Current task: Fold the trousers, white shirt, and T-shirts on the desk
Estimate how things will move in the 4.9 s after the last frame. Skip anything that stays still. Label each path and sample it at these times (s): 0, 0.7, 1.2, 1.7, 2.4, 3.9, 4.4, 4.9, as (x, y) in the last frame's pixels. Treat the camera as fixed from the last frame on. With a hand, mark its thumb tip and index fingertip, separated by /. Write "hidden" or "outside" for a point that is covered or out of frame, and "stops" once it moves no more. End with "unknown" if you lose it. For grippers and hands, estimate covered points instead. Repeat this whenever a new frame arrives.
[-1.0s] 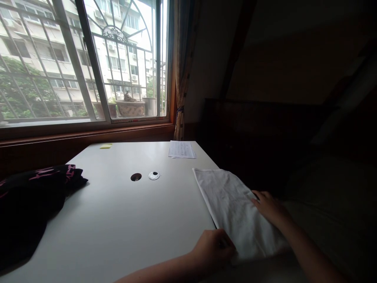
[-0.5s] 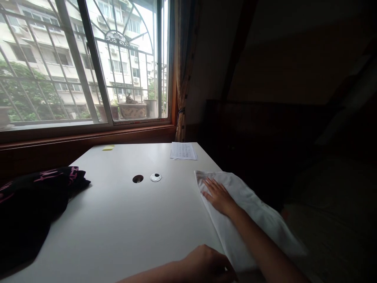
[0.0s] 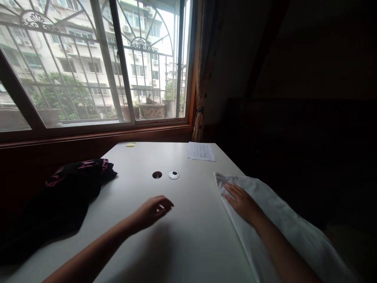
black T-shirt with pink lettering: (62, 198) (70, 200) (67, 198) (86, 202) (122, 210) (158, 212) (150, 214) (150, 223)
crumpled off-white garment: hidden hidden hidden hidden (105, 172) (66, 187) (81, 185) (71, 187)
left hand: (168, 209)/(172, 208) (68, 186)/(57, 181) (52, 187)/(49, 183) unknown
right hand: (226, 196)/(223, 187) (227, 196)/(224, 188) (227, 196)/(224, 188) (228, 195)/(224, 188) (228, 196)/(225, 188) (188, 186)/(191, 185) (172, 213)/(171, 208) (176, 193)/(180, 177)

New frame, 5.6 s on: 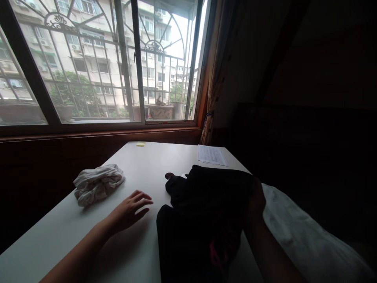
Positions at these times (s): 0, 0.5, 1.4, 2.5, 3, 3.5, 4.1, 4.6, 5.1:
black T-shirt with pink lettering: (201, 220) (181, 229) (179, 216) (180, 209) (174, 209) (175, 212) (160, 215) (163, 217) (163, 218)
left hand: (147, 209)/(154, 205) (157, 224)/(165, 228) (117, 186)/(121, 178) (129, 191)/(135, 187) (116, 187)/(123, 179) (164, 231)/(173, 205) unknown
right hand: (240, 179)/(235, 175) (186, 198)/(184, 202) (243, 179)/(241, 180) (261, 179)/(259, 172) (255, 181)/(254, 177) (248, 184)/(248, 183) (244, 181)/(245, 184) (209, 192)/(208, 197) (215, 260)/(208, 251)

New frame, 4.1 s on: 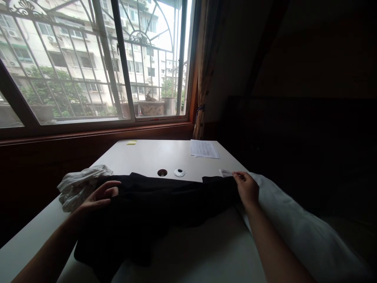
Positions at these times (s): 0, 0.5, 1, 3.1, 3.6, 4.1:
black T-shirt with pink lettering: (154, 212) (155, 214) (154, 216) (183, 228) (157, 212) (156, 218)
right hand: (234, 172)/(235, 174) (200, 185)/(200, 190) (205, 252)/(200, 244) (186, 211)/(181, 197) (160, 211)/(154, 205) (169, 228)/(162, 223)

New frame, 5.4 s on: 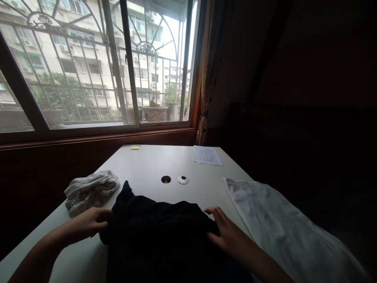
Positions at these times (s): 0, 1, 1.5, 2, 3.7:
black T-shirt with pink lettering: (162, 240) (184, 231) (177, 225) (171, 230) (184, 213)
left hand: (112, 225)/(108, 233) (131, 197)/(135, 200) (126, 183)/(126, 182) unknown
right hand: (212, 232)/(205, 214) (238, 187)/(234, 186) (218, 201)/(217, 200) (223, 225)/(219, 218) (194, 162)/(189, 165)

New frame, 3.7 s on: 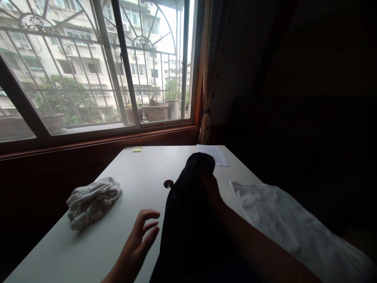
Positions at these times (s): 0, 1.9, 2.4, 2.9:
black T-shirt with pink lettering: (188, 228) (187, 251) (182, 233) (177, 216)
left hand: (155, 226)/(159, 215) (99, 227)/(111, 222) unknown
right hand: (198, 171)/(193, 173) (260, 225)/(252, 205) unknown

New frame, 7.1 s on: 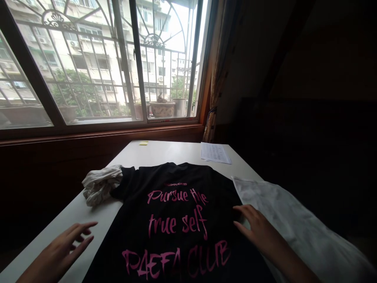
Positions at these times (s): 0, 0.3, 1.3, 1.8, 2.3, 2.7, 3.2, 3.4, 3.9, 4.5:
black T-shirt with pink lettering: (176, 224) (176, 223) (173, 237) (173, 233) (172, 232) (171, 232) (172, 232) (172, 232) (178, 231) (183, 222)
left hand: (96, 229)/(98, 221) (129, 198)/(125, 188) (116, 220)/(123, 212) (129, 194)/(131, 194) (142, 187)/(145, 183) (151, 182)/(151, 184) (152, 182)/(150, 184) (152, 182)/(149, 184) (152, 179)/(149, 181) (155, 172)/(154, 174)
right hand: (236, 220)/(232, 211) (224, 213)/(224, 202) unknown

